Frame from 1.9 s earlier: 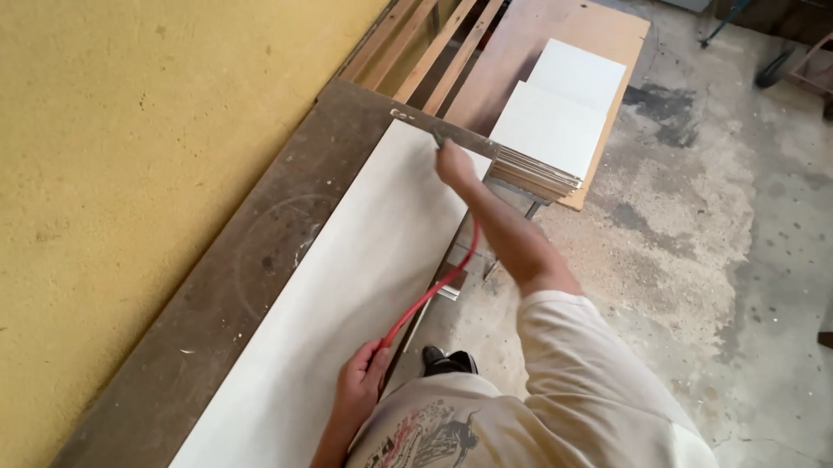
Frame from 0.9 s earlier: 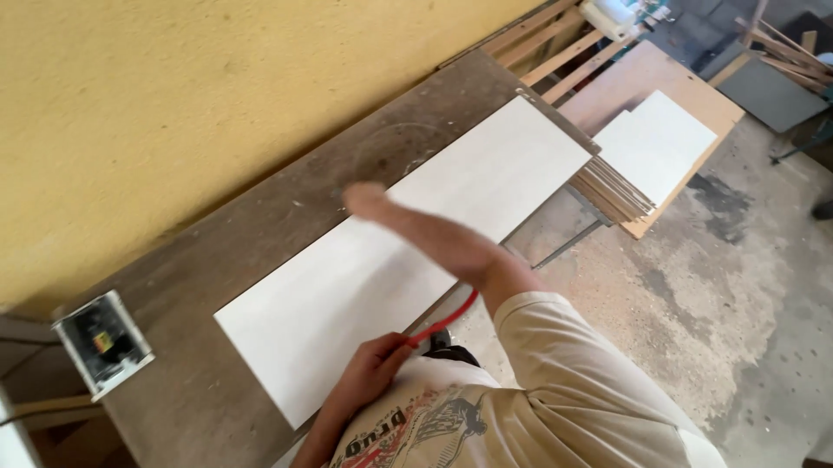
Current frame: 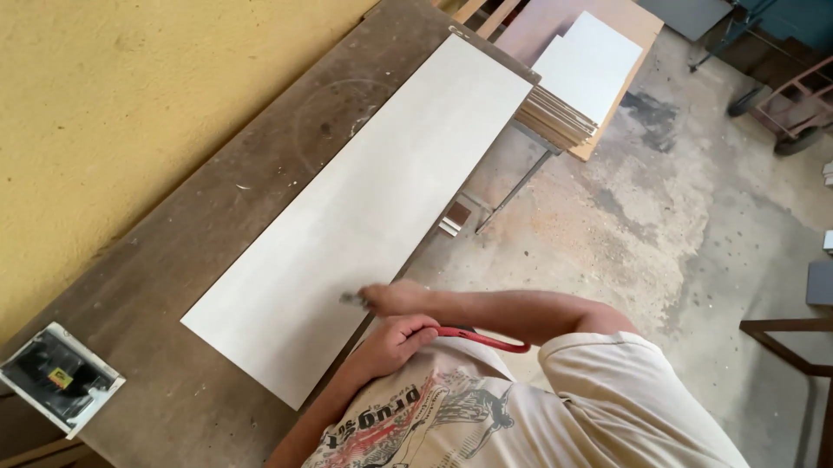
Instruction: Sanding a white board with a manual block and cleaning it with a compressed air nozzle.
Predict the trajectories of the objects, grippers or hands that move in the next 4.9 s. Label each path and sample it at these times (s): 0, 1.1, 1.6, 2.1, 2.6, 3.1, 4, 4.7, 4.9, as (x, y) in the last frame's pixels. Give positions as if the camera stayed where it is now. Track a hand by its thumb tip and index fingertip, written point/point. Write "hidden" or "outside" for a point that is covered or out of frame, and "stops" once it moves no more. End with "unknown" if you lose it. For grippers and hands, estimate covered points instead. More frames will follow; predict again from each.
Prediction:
metal compressed air nozzle with red hose: (361, 300) (576, 161) (590, 163) (585, 167) (587, 170) (583, 165) (561, 191) (562, 212) (558, 211)
left hand: (435, 329)/(442, 331) (485, 114)/(484, 97) (506, 85)/(497, 67) (498, 64)/(475, 43) (475, 61)/(446, 39) (505, 121)/(499, 106) (490, 143)/(495, 134) (505, 127)/(500, 107) (500, 137)/(492, 115)
right hand: (368, 312)/(362, 295) (561, 170)/(569, 147) (585, 157)/(567, 154) (580, 162)/(565, 159) (581, 166)/(567, 162) (578, 161)/(562, 158) (552, 192)/(543, 179) (553, 210)/(540, 202) (550, 210)/(538, 202)

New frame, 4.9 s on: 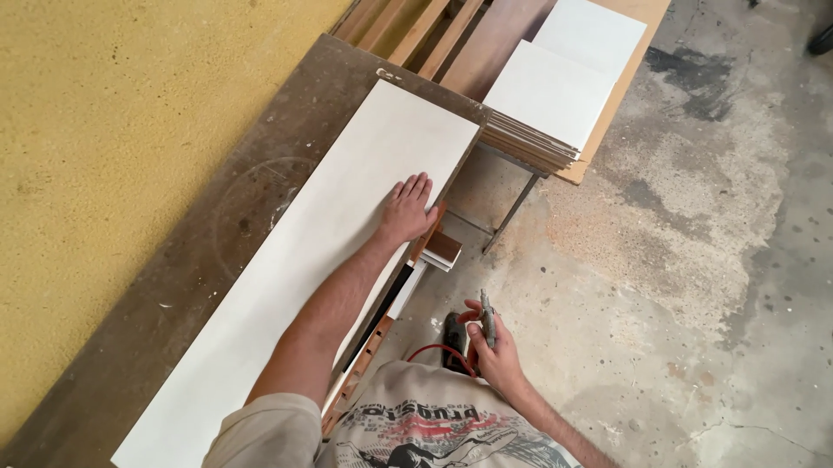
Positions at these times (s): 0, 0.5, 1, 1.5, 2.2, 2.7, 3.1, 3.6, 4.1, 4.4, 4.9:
metal compressed air nozzle with red hose: (488, 320) (490, 329) (476, 337) (440, 400) (405, 446) (409, 454) outside outside outside outside outside
left hand: (438, 207)/(430, 178) (370, 213)/(365, 189) (410, 269)/(415, 245) (343, 274)/(328, 251) (323, 326)/(306, 305) (221, 377)/(202, 362) outside/(259, 441) outside outside outside outside
right hand: (473, 325)/(467, 305) (474, 334)/(468, 312) (459, 343)/(454, 320) (424, 408)/(422, 379) (389, 456)/(384, 424) (396, 465)/(389, 438) outside outside outside outside outside

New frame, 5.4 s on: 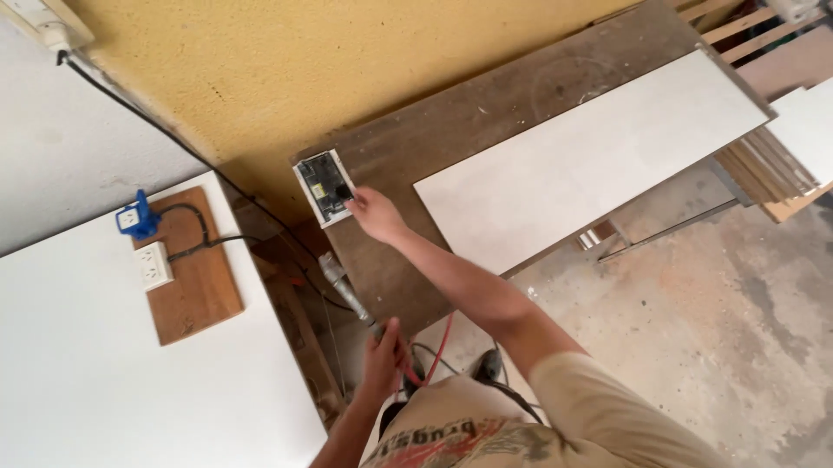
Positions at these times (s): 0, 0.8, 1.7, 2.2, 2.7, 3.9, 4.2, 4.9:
metal compressed air nozzle with red hose: (346, 290) (515, 250) (607, 178) (615, 177) (612, 171) (617, 176) (623, 179) (633, 171)
black hand sanding block with white sandpaper: (325, 187) (627, 170) (731, 117) (721, 116) (628, 127) (651, 112) (736, 120) (671, 151)
left hand: (395, 321)/(395, 347) (524, 279)/(502, 293) (624, 201)/(614, 207) (635, 198)/(624, 205) (635, 193)/(627, 200) (638, 198)/(629, 204) (639, 200)/(630, 206) (649, 192)/(639, 199)
right hand: (346, 200)/(347, 199) (623, 162)/(654, 145) (742, 101)/(746, 97) (728, 101)/(736, 95) (640, 119)/(639, 112) (664, 101)/(678, 86) (744, 106)/(752, 99) (693, 143)/(685, 134)

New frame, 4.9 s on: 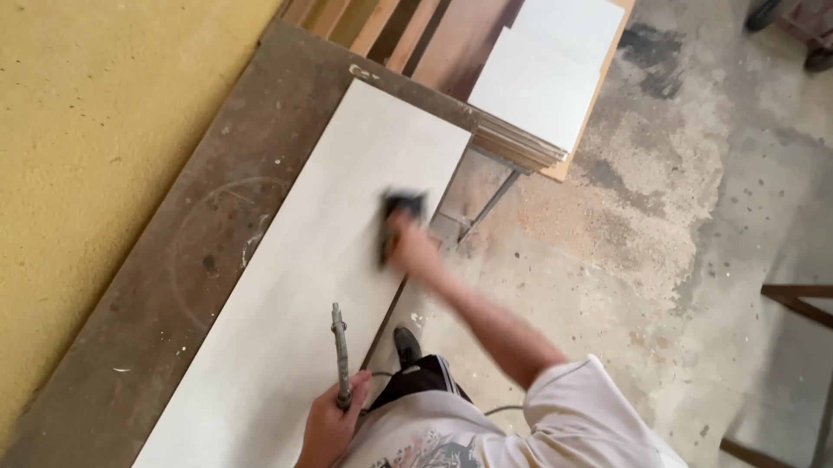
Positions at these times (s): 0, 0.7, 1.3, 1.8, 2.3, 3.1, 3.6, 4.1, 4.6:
metal compressed air nozzle with red hose: (341, 351) (333, 361) (338, 362) (332, 358) (328, 354) (332, 394) outside outside outside
black hand sanding block with white sandpaper: (401, 226) (343, 207) (317, 194) (325, 171) (416, 197) (420, 152) (282, 385) outside outside
left hand: (364, 386)/(369, 377) (359, 387)/(364, 378) (362, 389)/(363, 380) (360, 384)/(361, 374) (357, 385)/(363, 373) (358, 424)/(365, 410) outside outside outside
right hand: (400, 243)/(389, 230) (335, 222)/(330, 220) (305, 202)/(303, 193) (315, 186)/(312, 167) (407, 207)/(411, 192) (412, 164)/(415, 141) (290, 441)/(268, 407) outside outside

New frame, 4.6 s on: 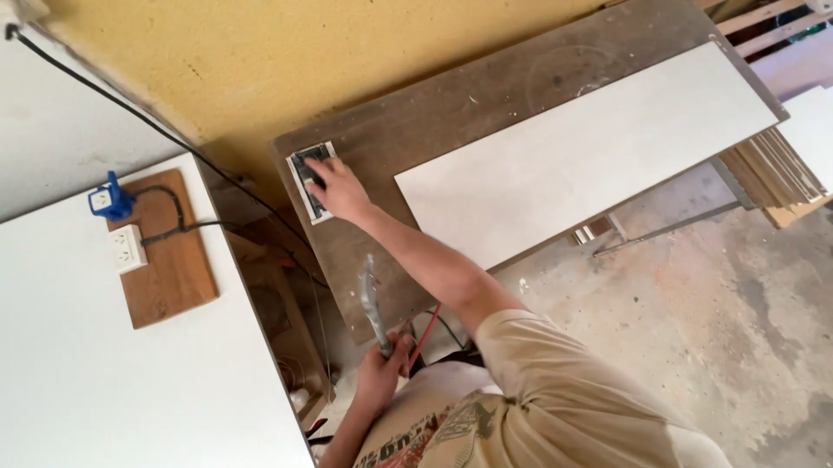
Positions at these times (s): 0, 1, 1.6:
metal compressed air nozzle with red hose: (372, 306) (523, 243) (513, 143)
left hand: (406, 337)/(401, 368) (532, 353)/(530, 348) (523, 309)/(515, 308)
right hand: (307, 184)/(306, 160) (507, 247)/(509, 256) (499, 137)/(500, 147)

